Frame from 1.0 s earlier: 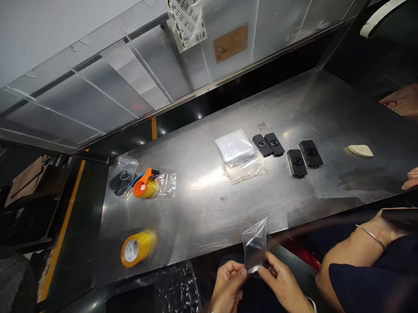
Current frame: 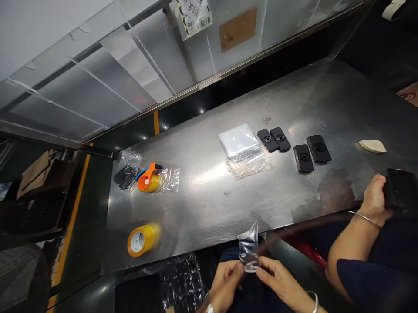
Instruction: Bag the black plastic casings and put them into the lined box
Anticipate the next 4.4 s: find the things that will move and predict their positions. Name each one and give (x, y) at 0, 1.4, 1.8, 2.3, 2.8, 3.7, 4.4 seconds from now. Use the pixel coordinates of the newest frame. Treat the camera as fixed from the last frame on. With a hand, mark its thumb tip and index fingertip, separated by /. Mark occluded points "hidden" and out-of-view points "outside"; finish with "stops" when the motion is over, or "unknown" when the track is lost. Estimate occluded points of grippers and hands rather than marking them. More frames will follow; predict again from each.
black plastic casing: (249, 256) (248, 250) (252, 249) (253, 253) (255, 252) (253, 267) (245, 240)
clear plastic bag: (249, 248) (250, 245) (252, 244) (255, 246) (255, 244) (252, 263) (244, 237)
left hand: (244, 262)/(250, 279) (250, 246)/(258, 260) (254, 244)/(263, 257) (256, 245)/(262, 252) (245, 236)/(254, 249) unknown

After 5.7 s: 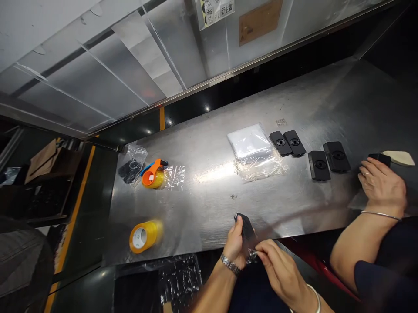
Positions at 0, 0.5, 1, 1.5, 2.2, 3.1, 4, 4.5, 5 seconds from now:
black plastic casing: (247, 237) (240, 238) (240, 228) (233, 212) (216, 170) (214, 176) stops
clear plastic bag: (248, 238) (241, 238) (241, 228) (233, 212) (216, 170) (214, 176) stops
black plastic casing: (281, 143) (281, 143) (281, 143) (281, 143) (281, 143) (294, 159) (283, 195) (279, 196) (267, 203)
left hand: (241, 213)/(249, 226) (233, 215)/(240, 223) (235, 213)/(239, 219) (227, 196)/(228, 204) (223, 169)/(210, 164) (253, 186)/(254, 178) (255, 176)/(257, 173) (256, 174)/(257, 172) (254, 169)/(256, 168)
right hand: (262, 255)/(254, 250) (269, 248)/(262, 239) (255, 241)/(250, 239) (251, 228)/(248, 229) (297, 153)/(298, 153) (302, 162)/(293, 167) (293, 203)/(281, 203) (287, 204)/(277, 205) (279, 209)/(274, 216)

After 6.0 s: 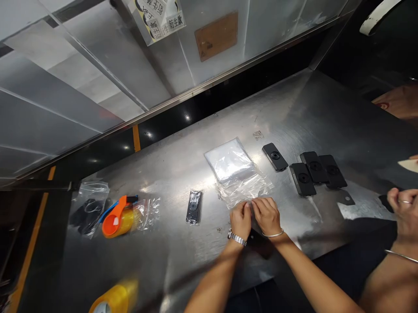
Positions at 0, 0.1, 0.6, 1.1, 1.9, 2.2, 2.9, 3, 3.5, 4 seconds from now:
black plastic casing: (257, 238) (257, 238) (257, 238) (257, 238) (257, 238) (255, 246) (255, 280) (253, 268) (251, 253) (262, 276)
clear plastic bag: (244, 193) (245, 195) (258, 237) (253, 239) (242, 235) (230, 227) (236, 233) (243, 238) (242, 229) (251, 242)
left hand: (249, 204)/(252, 205) (248, 200)/(254, 207) (261, 224)/(261, 218) (249, 232)/(244, 225) (236, 241)/(240, 235) (223, 232)/(226, 229) (238, 236)/(240, 237) (241, 239)/(242, 243) (234, 234)/(238, 234) (241, 238)/(242, 232)
right hand: (254, 202)/(250, 201) (254, 210)/(249, 206) (265, 228)/(263, 219) (262, 238)/(263, 244) (252, 248)/(248, 240) (267, 248)/(266, 247) (263, 266)/(263, 258) (256, 247)/(255, 239) (250, 263)/(250, 249) (270, 291)/(266, 271)

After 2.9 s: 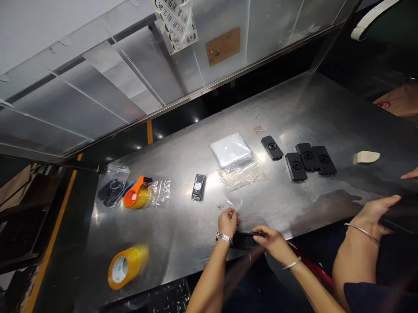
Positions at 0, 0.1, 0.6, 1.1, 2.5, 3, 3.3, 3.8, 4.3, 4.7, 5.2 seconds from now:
black plastic casing: (247, 240) (245, 232) (245, 222) (253, 238) (249, 236) (246, 235) (245, 236) (251, 258) (253, 265) (257, 278) (254, 298)
clear plastic bag: (234, 210) (240, 214) (240, 206) (246, 216) (245, 219) (242, 211) (242, 213) (251, 224) (255, 225) (258, 238) (255, 257)
left hand: (235, 211)/(238, 214) (238, 215)/(239, 218) (232, 209)/(236, 210) (238, 212)/(239, 209) (238, 211)/(239, 217) (236, 211)/(239, 219) (235, 214)/(238, 218) (242, 229)/(245, 232) (245, 235)/(247, 237) (247, 249)/(252, 251) (243, 265)/(250, 276)
right hand: (255, 233)/(256, 229) (250, 218)/(250, 215) (245, 231)/(246, 224) (259, 251)/(258, 240) (253, 245)/(250, 236) (250, 245)/(246, 236) (252, 245)/(250, 236) (259, 234)/(256, 237) (265, 241)/(263, 246) (268, 265)/(263, 262) (268, 282)/(262, 281)

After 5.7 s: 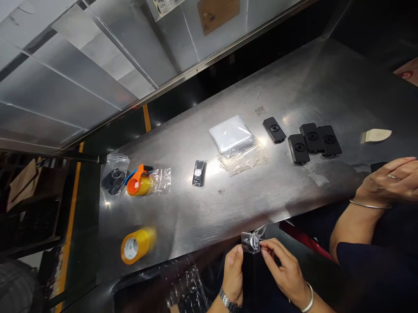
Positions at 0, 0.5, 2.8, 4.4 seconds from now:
black plastic casing: (252, 270) (255, 277) (264, 282) (256, 287)
left hand: (241, 244)/(255, 247) (244, 248)/(256, 258) (254, 260)/(267, 274) (244, 256)/(250, 263)
right hand: (266, 251)/(260, 246) (269, 259)/(262, 257) (266, 247)/(270, 254) (274, 276)/(267, 279)

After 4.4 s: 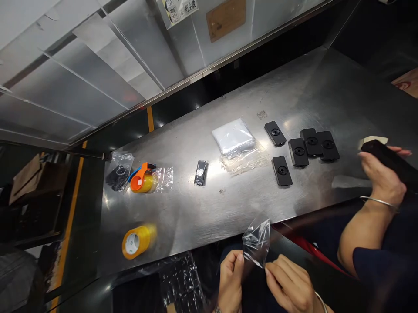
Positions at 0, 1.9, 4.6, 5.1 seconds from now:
black plastic casing: (253, 280) (245, 296) hidden hidden
clear plastic bag: (256, 243) (241, 288) hidden hidden
left hand: (242, 251)/(248, 258) (231, 267)/(240, 259) (171, 297)/(167, 296) unknown
right hand: (271, 270)/(264, 273) outside unknown

